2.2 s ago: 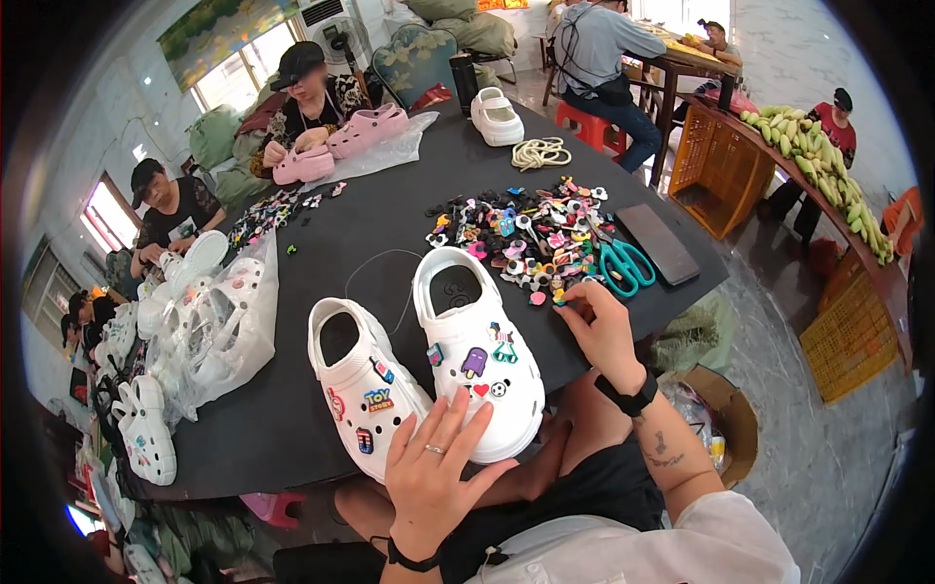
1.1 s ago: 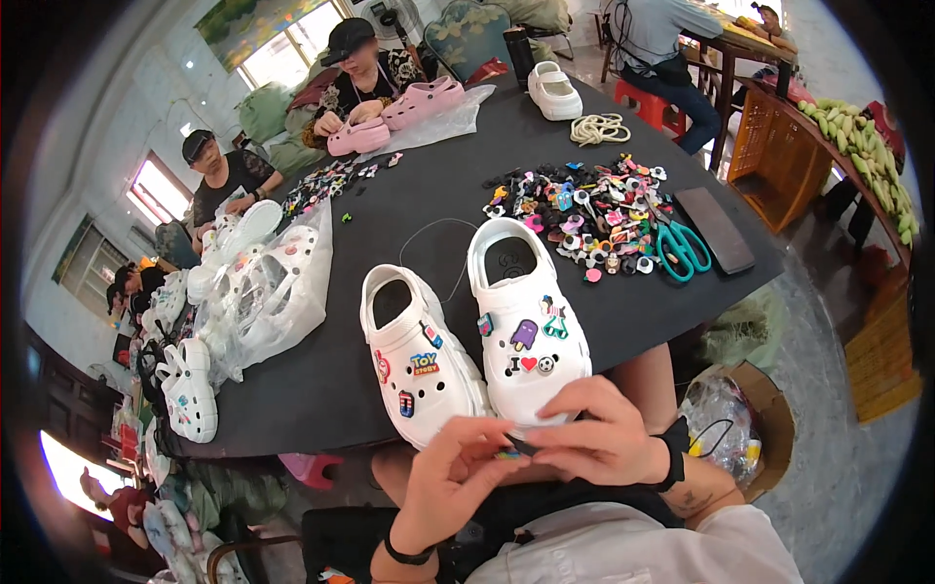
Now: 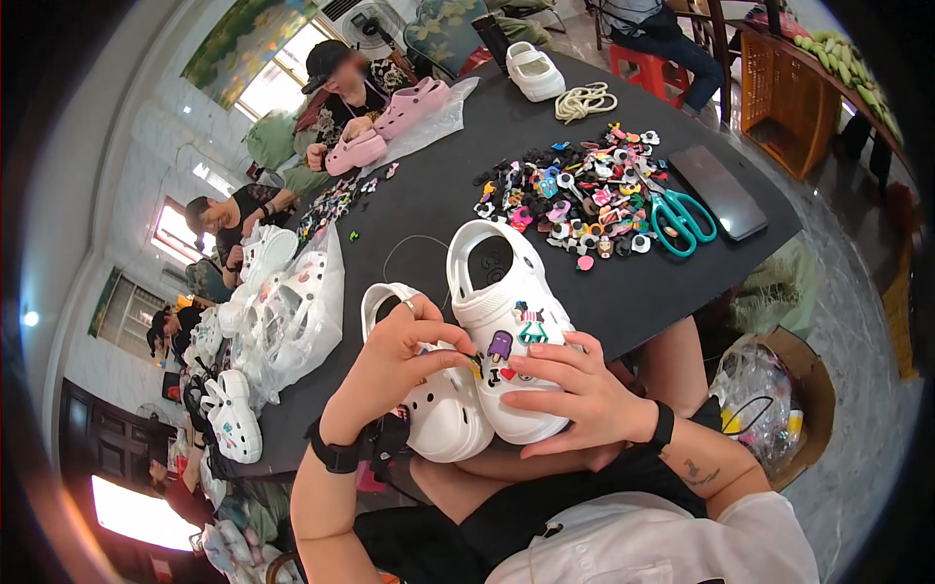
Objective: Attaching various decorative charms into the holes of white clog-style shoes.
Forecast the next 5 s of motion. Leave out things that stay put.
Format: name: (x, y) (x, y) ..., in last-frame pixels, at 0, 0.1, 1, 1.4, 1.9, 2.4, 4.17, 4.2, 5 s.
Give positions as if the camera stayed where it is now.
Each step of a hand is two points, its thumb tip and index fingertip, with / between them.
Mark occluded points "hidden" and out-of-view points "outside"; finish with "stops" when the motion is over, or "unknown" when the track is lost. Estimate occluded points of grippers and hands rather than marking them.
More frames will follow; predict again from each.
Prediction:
rainbow ice cream charm: (476, 365) (477, 365) (476, 361) (487, 362) (496, 363) (499, 358) (481, 355) (481, 355) (487, 350)
left hand: (460, 364)/(466, 350) (466, 367)/(470, 350) (472, 359)/(473, 301) (480, 359)/(470, 306) (489, 356)/(469, 311) (491, 353)/(475, 307) (477, 371)/(473, 356) (477, 372)/(473, 356) (479, 363)/(481, 271)

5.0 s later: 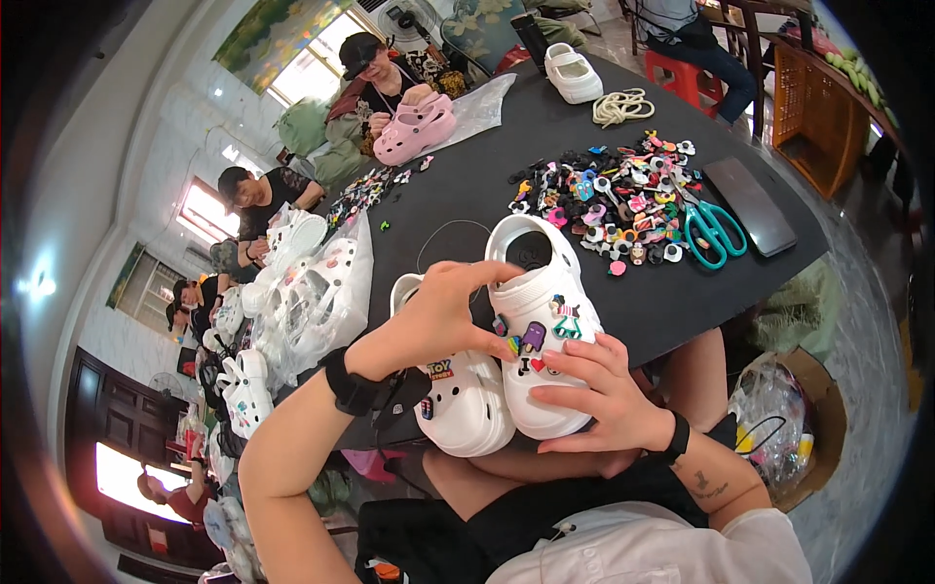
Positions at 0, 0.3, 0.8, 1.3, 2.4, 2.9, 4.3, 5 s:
left hand: (505, 359)/(515, 267) (511, 353)/(501, 303) (515, 351)/(505, 306) (519, 342)/(484, 313) (520, 348)/(517, 351) (516, 355)/(514, 335) (514, 352)/(512, 332) (528, 349)/(526, 288)

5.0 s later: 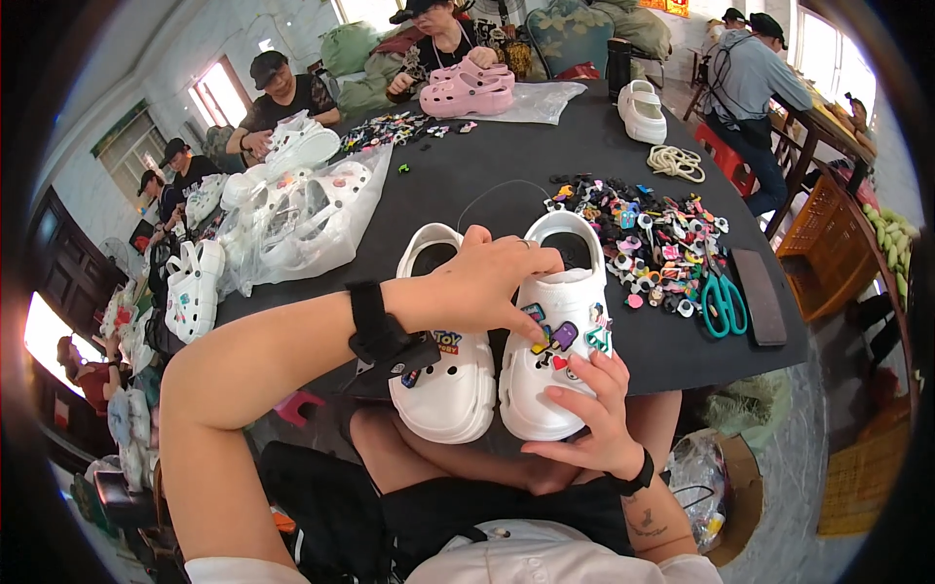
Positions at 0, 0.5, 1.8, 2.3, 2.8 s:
left hand: (533, 346)/(550, 286) (528, 370)/(534, 306) (588, 430)/(539, 346) (586, 428)/(536, 362) (513, 466)/(493, 447)
right hand: (526, 446)/(543, 396) (572, 426)/(582, 375) (581, 362)/(576, 351) (678, 323)/(678, 305) (668, 280)/(663, 265)

